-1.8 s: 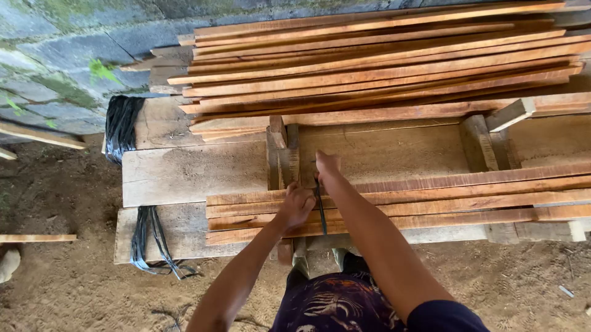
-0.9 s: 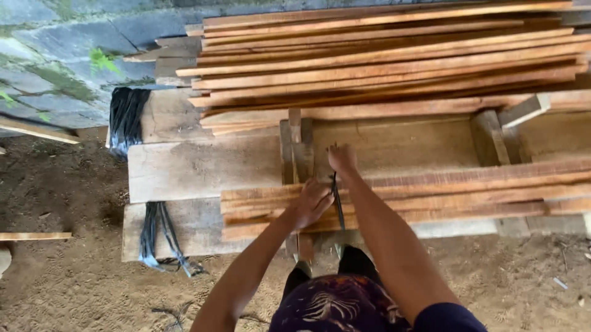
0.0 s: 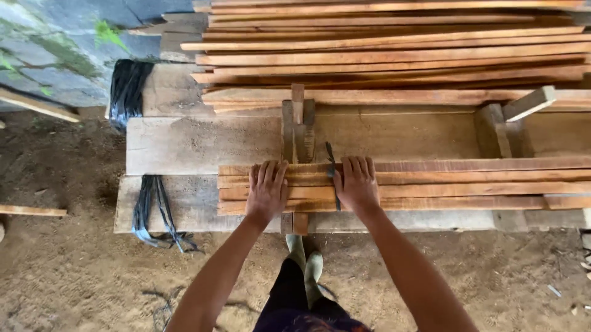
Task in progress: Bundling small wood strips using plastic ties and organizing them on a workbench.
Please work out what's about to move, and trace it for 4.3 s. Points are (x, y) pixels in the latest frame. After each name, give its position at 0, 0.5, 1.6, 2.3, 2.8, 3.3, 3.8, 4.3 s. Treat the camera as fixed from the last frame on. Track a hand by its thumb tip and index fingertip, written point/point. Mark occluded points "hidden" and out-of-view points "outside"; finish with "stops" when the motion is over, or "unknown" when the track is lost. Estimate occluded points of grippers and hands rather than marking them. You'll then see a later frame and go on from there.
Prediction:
bundle of wood strips: (420, 185) (428, 190) (405, 183) (410, 183) (457, 192) stops
black plastic tie: hidden hidden (171, 208) (165, 216) (293, 235) (398, 259) (426, 212) (459, 185)
left hand: (284, 179)/(286, 159) (282, 182)/(284, 165) (172, 211)/(165, 212) (166, 210)/(175, 215) (301, 238)/(296, 230) (394, 257)/(392, 250) (444, 216)/(436, 211) (451, 183)/(446, 184)
right hand: (336, 170)/(342, 160) (337, 172)/(342, 160) (322, 188)/(338, 163) (316, 187)/(342, 162) (318, 258)/(310, 230) (432, 270)/(426, 273) (470, 245)/(476, 205) (501, 200)/(492, 192)

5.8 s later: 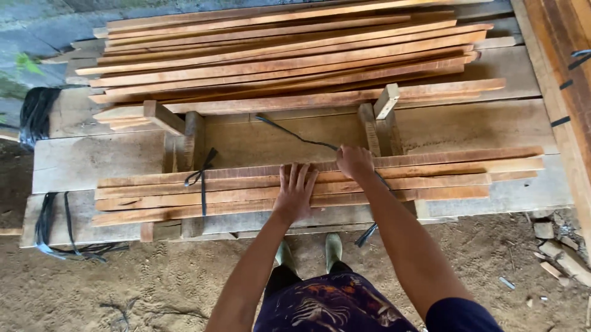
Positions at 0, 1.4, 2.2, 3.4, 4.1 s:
bundle of wood strips: (319, 187) (302, 182) stops
black plastic tie: (342, 151) (338, 155) (364, 167) (354, 194) (337, 154)
left hand: (318, 211)/(316, 172) (349, 204)/(347, 195) (352, 220)/(358, 210) (343, 217)/(349, 209) (334, 139)/(334, 146)
right hand: (340, 152)/(343, 158) (333, 155)/(339, 162) (343, 141)/(341, 140) (359, 187)/(352, 186) (343, 137)/(345, 144)

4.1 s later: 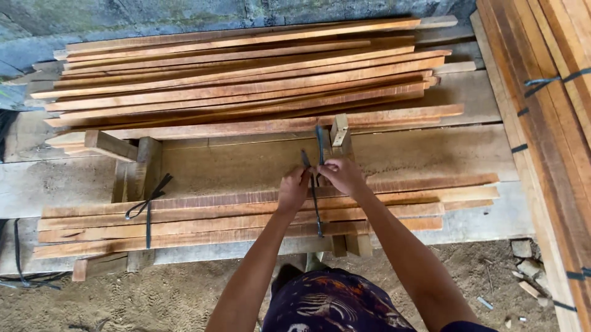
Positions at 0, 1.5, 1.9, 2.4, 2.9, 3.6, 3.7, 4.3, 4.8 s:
black plastic tie: (314, 184) (320, 185) (316, 189) (323, 185) (325, 180) (322, 179) (324, 178) (325, 189) (322, 182)
left hand: (310, 169)/(311, 175) (323, 180)/(322, 182) (316, 181)/(321, 184) (314, 168)/(320, 173) (317, 170)/(320, 174) (307, 166)/(314, 170) (310, 163)/(314, 165) (313, 182)/(318, 186) (311, 163)/(319, 169)
right hand: (319, 168)/(323, 174) (326, 160)/(329, 164) (329, 177)/(328, 177) (326, 176)/(320, 174) (328, 178)/(328, 174) (327, 165)/(324, 156) (327, 170)/(326, 162) (333, 173)/(335, 171) (325, 149)/(323, 158)

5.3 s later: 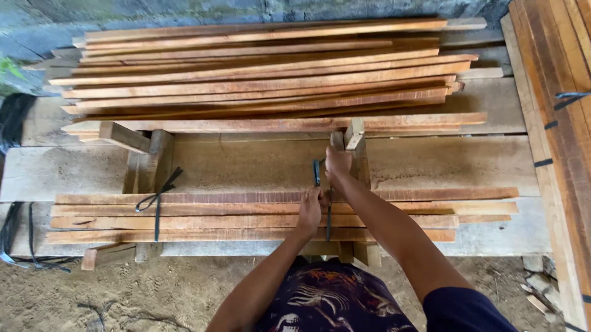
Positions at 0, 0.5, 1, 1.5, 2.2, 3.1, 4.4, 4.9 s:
black plastic tie: (328, 192) (324, 186) (323, 186) (324, 186) (328, 196) (327, 205) (329, 202) (334, 200)
left hand: (318, 184)/(317, 198) (320, 185)/(322, 201) (318, 186)/(324, 200) (320, 191)/(323, 204) (322, 196)/(329, 211) (315, 200)/(322, 214) (320, 199)/(326, 214) (327, 198)/(329, 213)
right hand: (330, 159)/(333, 161) (304, 160)/(312, 171) (310, 157)/(315, 163) (332, 138)/(330, 150) (310, 174)/(324, 177) (313, 174)/(317, 178) (309, 169)/(314, 179) (317, 154)/(323, 167)

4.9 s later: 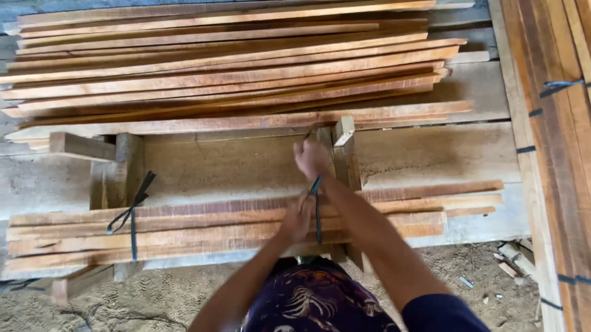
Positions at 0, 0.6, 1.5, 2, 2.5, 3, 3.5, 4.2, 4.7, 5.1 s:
black plastic tie: (317, 192) (319, 206) (316, 204) (317, 208) (322, 214) (319, 208) (318, 204) stops
left hand: (309, 192)/(312, 207) (311, 174)/(310, 187) (311, 199)/(308, 203) (309, 193)/(310, 191) (328, 200)/(318, 201) (321, 203)/(319, 199) (320, 193)/(316, 190) (315, 202)/(317, 195) (317, 201)/(303, 204) (315, 200)/(304, 203)
right hand: (298, 145)/(305, 158) (330, 219)/(327, 209) (324, 209)/(319, 198) (331, 226)/(321, 214) (342, 211)/(329, 183) (308, 175)/(310, 159) (320, 209)/(317, 192) (321, 202)/(316, 191) (319, 200)/(320, 195) (321, 186)/(323, 189)

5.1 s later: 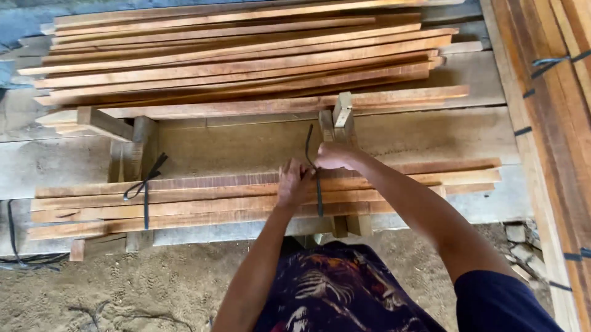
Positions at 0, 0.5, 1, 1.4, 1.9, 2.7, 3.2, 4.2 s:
black plastic tie: (318, 173) (317, 169) (317, 171) (316, 171) (317, 172) (316, 177) (317, 173) (329, 158)
left hand: (315, 171)/(304, 173) (318, 172)/(313, 166) (313, 168)/(310, 170) (315, 175)/(310, 179) (311, 169)/(306, 179) (321, 173)/(311, 188) (323, 178)/(314, 191) (230, 210)/(225, 183)
right hand: (321, 163)/(324, 167) (315, 159)/(318, 161) (323, 162)/(319, 161) (319, 161)/(322, 161) (317, 150)/(328, 164) (313, 151)/(315, 157) (312, 156)/(315, 160) (296, 193)/(306, 167)

